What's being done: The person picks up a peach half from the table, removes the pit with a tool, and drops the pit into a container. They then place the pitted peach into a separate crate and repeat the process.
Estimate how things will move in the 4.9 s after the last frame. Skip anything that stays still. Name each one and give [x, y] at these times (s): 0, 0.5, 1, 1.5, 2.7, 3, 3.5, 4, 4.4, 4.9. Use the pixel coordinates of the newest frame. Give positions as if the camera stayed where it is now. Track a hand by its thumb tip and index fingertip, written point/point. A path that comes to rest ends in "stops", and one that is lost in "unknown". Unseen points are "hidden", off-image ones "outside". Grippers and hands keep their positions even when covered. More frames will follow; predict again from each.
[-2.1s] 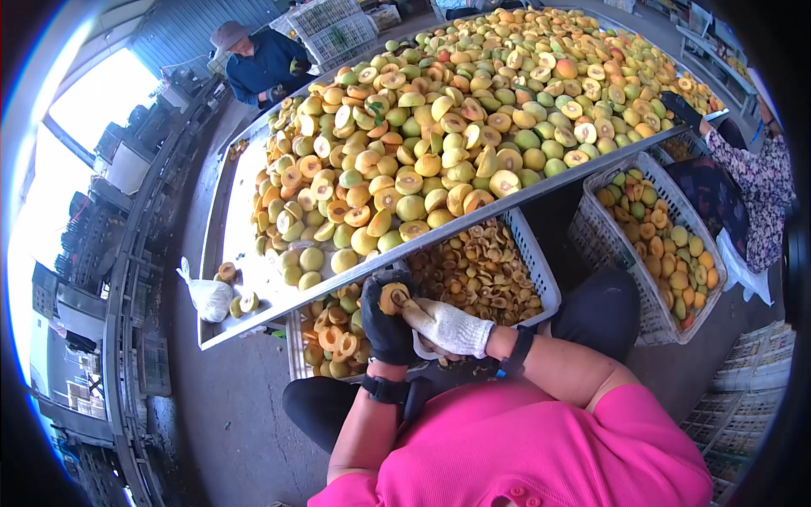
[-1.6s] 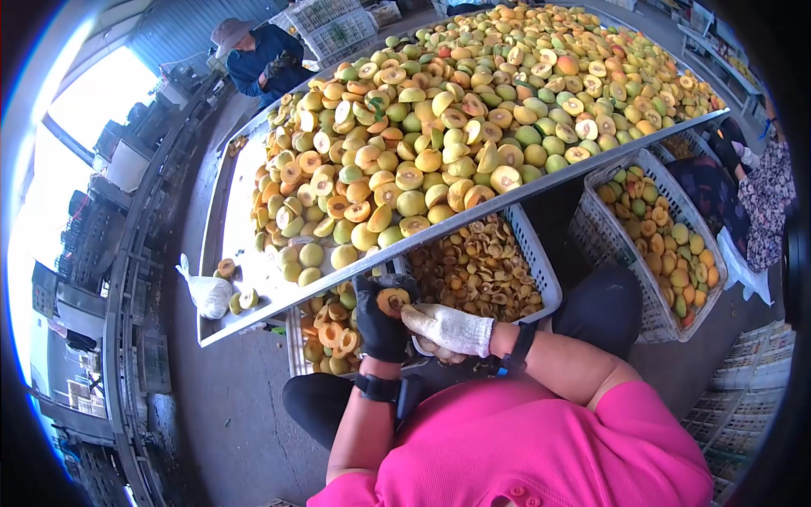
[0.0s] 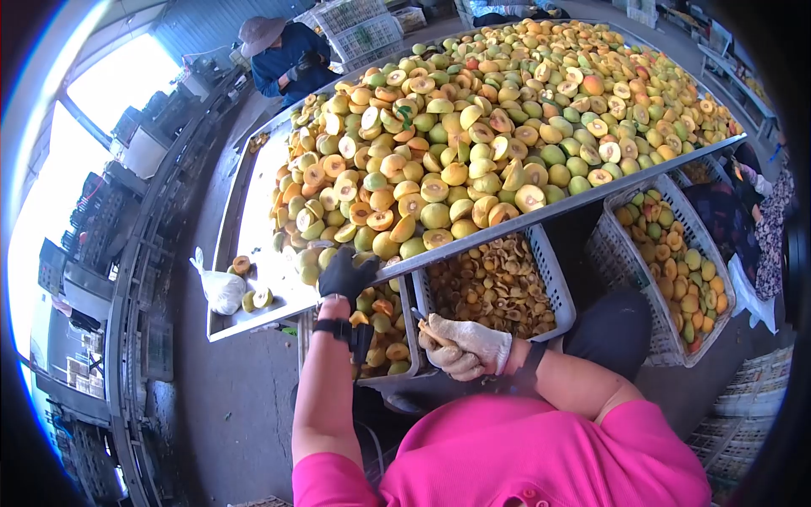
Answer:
metal pitting tool: [423, 324] [417, 321] [403, 317] [401, 319] [403, 322] [394, 330] [390, 340] [403, 350] [409, 350] [422, 318]
peach half: [361, 260] [358, 268] [387, 313] [386, 322] [391, 314] [380, 324] [381, 333] [399, 339] [379, 323] hidden
peach pit: hidden hidden hidden hidden hidden hidden hidden hidden [404, 338] [419, 304]
left hand: [374, 264]/[351, 255] [376, 277]/[360, 260] [395, 310]/[388, 296] [393, 316]/[384, 298] [406, 322]/[380, 296] [378, 317]/[374, 296] [363, 315]/[382, 307] [384, 318]/[416, 330] [353, 301]/[377, 302] [370, 254]/[361, 224]
right hand: [435, 316]/[431, 347] [425, 323]/[427, 346] [404, 332]/[414, 330] [401, 339]/[411, 329] [401, 342]/[417, 330] [393, 351]/[401, 341] [391, 346]/[405, 366] [405, 355]/[421, 375] [424, 338]/[424, 370] [434, 305]/[429, 341]

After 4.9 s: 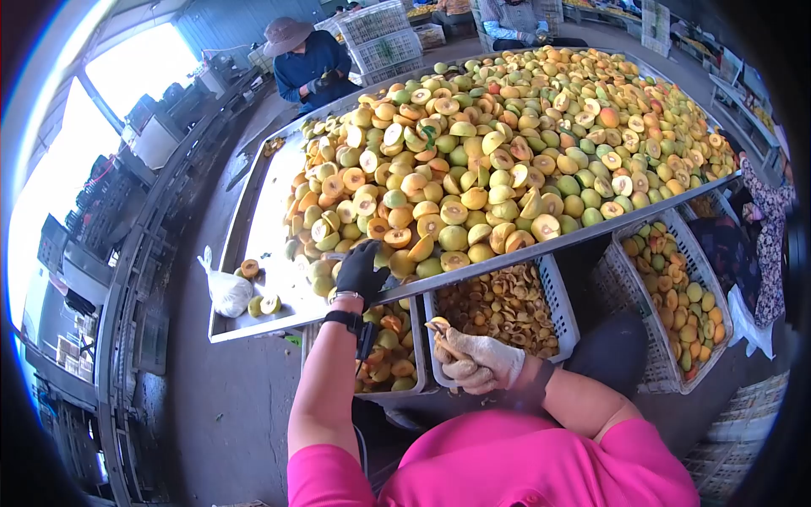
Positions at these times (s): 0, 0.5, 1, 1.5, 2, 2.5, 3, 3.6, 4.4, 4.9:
metal pitting tool: [441, 338] [443, 322] [450, 306] [447, 323] [445, 340] [442, 354] [453, 329] [436, 327] [447, 329] [443, 330]
peach half: hidden [372, 259] [432, 306] [441, 316] [440, 328] [431, 338] hidden hidden hidden hidden
peach half: hidden [407, 286] [407, 286] [407, 286] [407, 286] [407, 286] [407, 286] [402, 278] [455, 331] [455, 336]
peach pit: [438, 324] [443, 309] [465, 291] hidden hidden hidden hidden hidden hidden hidden
left hand: [386, 271]/[379, 240] [383, 272]/[372, 250] [448, 312]/[435, 284] [453, 314]/[448, 297] [417, 299]/[447, 313] [408, 306]/[431, 304] [366, 298]/[357, 288] [381, 273]/[377, 255] [439, 325]/[429, 306] [413, 321]/[422, 302]
right hand: [453, 327]/[446, 360] [458, 315]/[443, 347] [457, 315]/[457, 336] [449, 328]/[449, 332] [444, 346]/[452, 371] [448, 346]/[451, 374] [465, 319]/[456, 349] [446, 328]/[444, 352] [445, 337]/[446, 345] [440, 333]/[439, 350]

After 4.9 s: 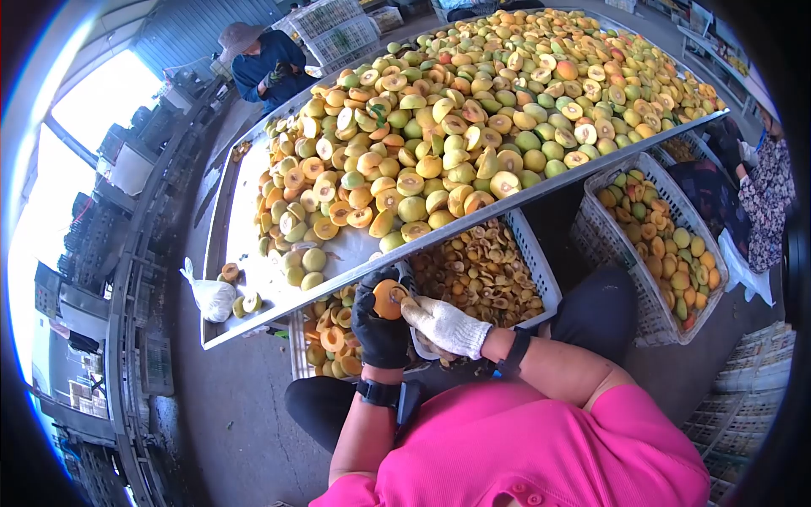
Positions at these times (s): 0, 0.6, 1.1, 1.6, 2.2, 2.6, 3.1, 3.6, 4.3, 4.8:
metal pitting tool: [405, 300] [409, 300] [402, 310] [404, 325] [410, 311] [407, 298] [408, 288] [410, 277] [409, 300] [404, 305]
peach half: [389, 299] [396, 293] [394, 300] [406, 314] [366, 317] hidden hidden hidden hidden hidden
peach half: hidden hidden hidden hidden hidden hidden [332, 235] [393, 276] [394, 292] [393, 297]
peach pit: hidden hidden hidden hidden [404, 299] [405, 286] [405, 279] [427, 256] hidden hidden
left hand: [373, 295]/[381, 275] [398, 285]/[402, 272] [383, 283]/[378, 269] [390, 287]/[414, 305] [341, 302]/[360, 296] [318, 236]/[301, 227] [343, 239]/[336, 226] [407, 271]/[393, 252] [364, 270]/[390, 268] [395, 289]/[393, 276]
right hand: [402, 304]/[405, 322] [405, 305]/[412, 315] [401, 314]/[408, 341] [404, 328]/[417, 356] [425, 297]/[423, 330] [414, 294]/[414, 317] [412, 288]/[411, 313] [414, 282]/[408, 298] [407, 307]/[410, 313] [402, 309]/[408, 328]

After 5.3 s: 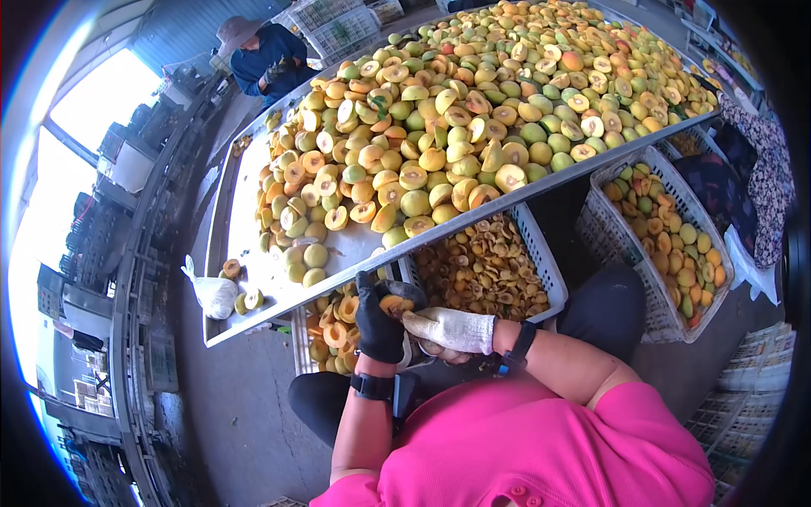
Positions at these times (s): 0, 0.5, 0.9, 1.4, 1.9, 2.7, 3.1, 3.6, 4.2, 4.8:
metal pitting tool: [404, 316] [406, 331] [419, 297] [404, 297] [403, 285] [414, 292] [410, 307] [410, 325] [417, 320] [429, 282]
peach half: [336, 218] [336, 218] [336, 218] [343, 220] [370, 261] [403, 287] [402, 295] [400, 307] [387, 308] hidden
peach pit: hidden hidden hidden hidden hidden hidden hidden hidden [406, 306] [425, 271]
left hand: [357, 278]/[397, 285] [362, 284]/[398, 303] [321, 260]/[317, 252] [348, 223]/[332, 214] [343, 255]/[359, 241] [386, 271]/[403, 263] [365, 273]/[401, 276] [366, 278]/[393, 284] [364, 284]/[383, 288] [361, 214]/[353, 212]
right hand: [407, 320]/[419, 347] [412, 319]/[421, 350] [428, 286]/[421, 316] [412, 294]/[414, 319] [410, 291]/[409, 304] [414, 307]/[416, 305] [414, 312]/[426, 338] [415, 317]/[420, 346] [430, 303]/[424, 336] [432, 279]/[431, 306]

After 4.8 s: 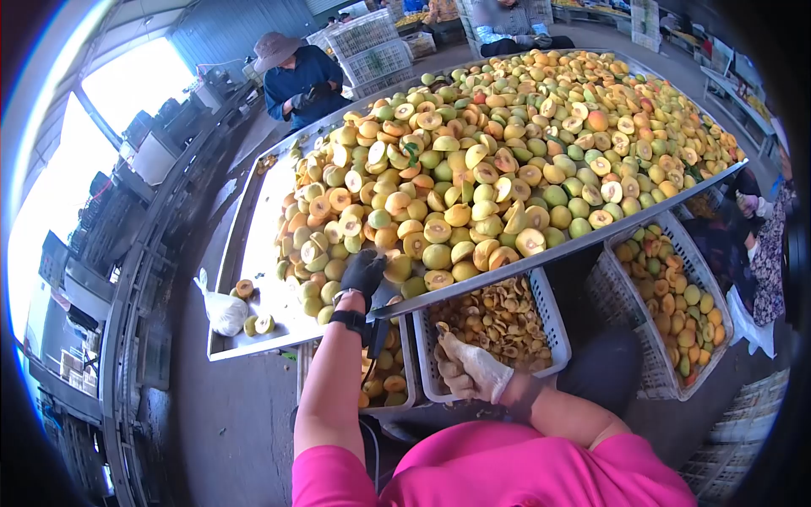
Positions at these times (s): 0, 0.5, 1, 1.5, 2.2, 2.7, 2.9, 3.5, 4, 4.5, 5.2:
metal pitting tool: [445, 337] [432, 336] [413, 340] [422, 342] [418, 348] [419, 351] [421, 355] [404, 360] [410, 374] [420, 377] [443, 360]
peach half: [397, 266] [384, 269] [396, 319] [407, 335] [402, 344] [406, 340] [407, 346] [394, 350] [402, 360] [422, 362] hidden
peach pit: [442, 327] [430, 328] [413, 333] hidden hidden hidden hidden hidden hidden hidden hidden
left hand: [382, 258]/[374, 255] [385, 274]/[375, 264] [407, 325]/[392, 301] [382, 327]/[400, 310] [409, 346]/[401, 325] [380, 335]/[401, 315] [398, 339]/[409, 325] [395, 345]/[392, 331] [371, 338]/[405, 345] [409, 335]/[434, 352] [347, 330]/[340, 316]
right hand: [448, 335]/[444, 360] [437, 336]/[436, 358] [421, 347]/[418, 370] [422, 363]/[417, 349] [415, 358]/[417, 370] [417, 368]/[425, 357] [417, 369]/[430, 360] [405, 371]/[409, 385] [408, 381]/[413, 396] [421, 380]/[438, 403] [451, 346]/[443, 374]

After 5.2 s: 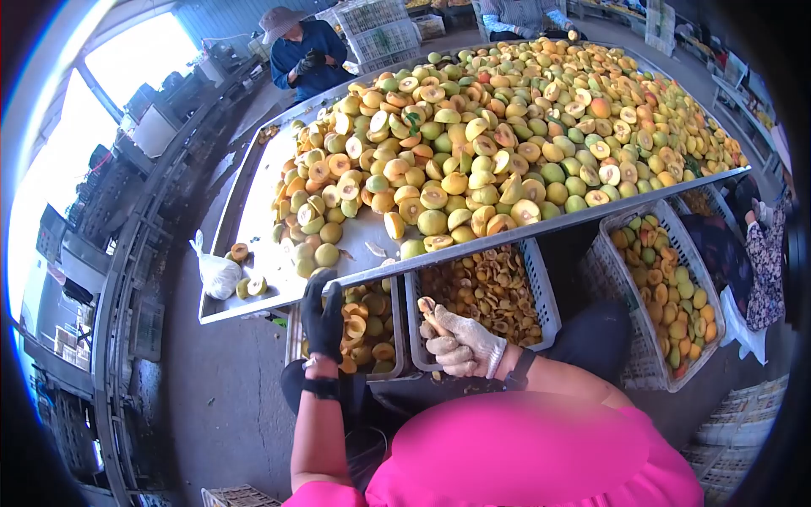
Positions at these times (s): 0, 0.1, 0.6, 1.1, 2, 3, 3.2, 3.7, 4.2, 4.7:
metal pitting tool: [432, 319] [434, 316] [436, 288] [434, 275] [433, 303] [420, 327] [420, 333] [437, 311] [444, 289] [450, 274]
peach half: [394, 226] [394, 226] [399, 233] [416, 262] [422, 292] [420, 314] [414, 311] hidden hidden hidden
peach half: hidden hidden hidden hidden hidden hidden hidden hidden [406, 205] [399, 229]
peach pit: [426, 304] [429, 302] [433, 278] hidden hidden hidden hidden hidden hidden hidden
left hand: [338, 288]/[332, 274] [358, 267]/[345, 245] [401, 242]/[393, 219] [425, 261]/[416, 241] [404, 270]/[426, 273] [405, 282]/[430, 302] [388, 281]/[417, 296] [316, 298]/[323, 288] [412, 213]/[387, 202] [401, 230]/[395, 216]
right hand: [441, 306]/[431, 334] [442, 304]/[432, 331] [440, 289]/[442, 310] [440, 285]/[438, 309] [432, 316]/[427, 316] [426, 326]/[432, 351] [427, 323]/[431, 351] [450, 303]/[440, 330] [453, 290]/[446, 318] [454, 281]/[452, 304]

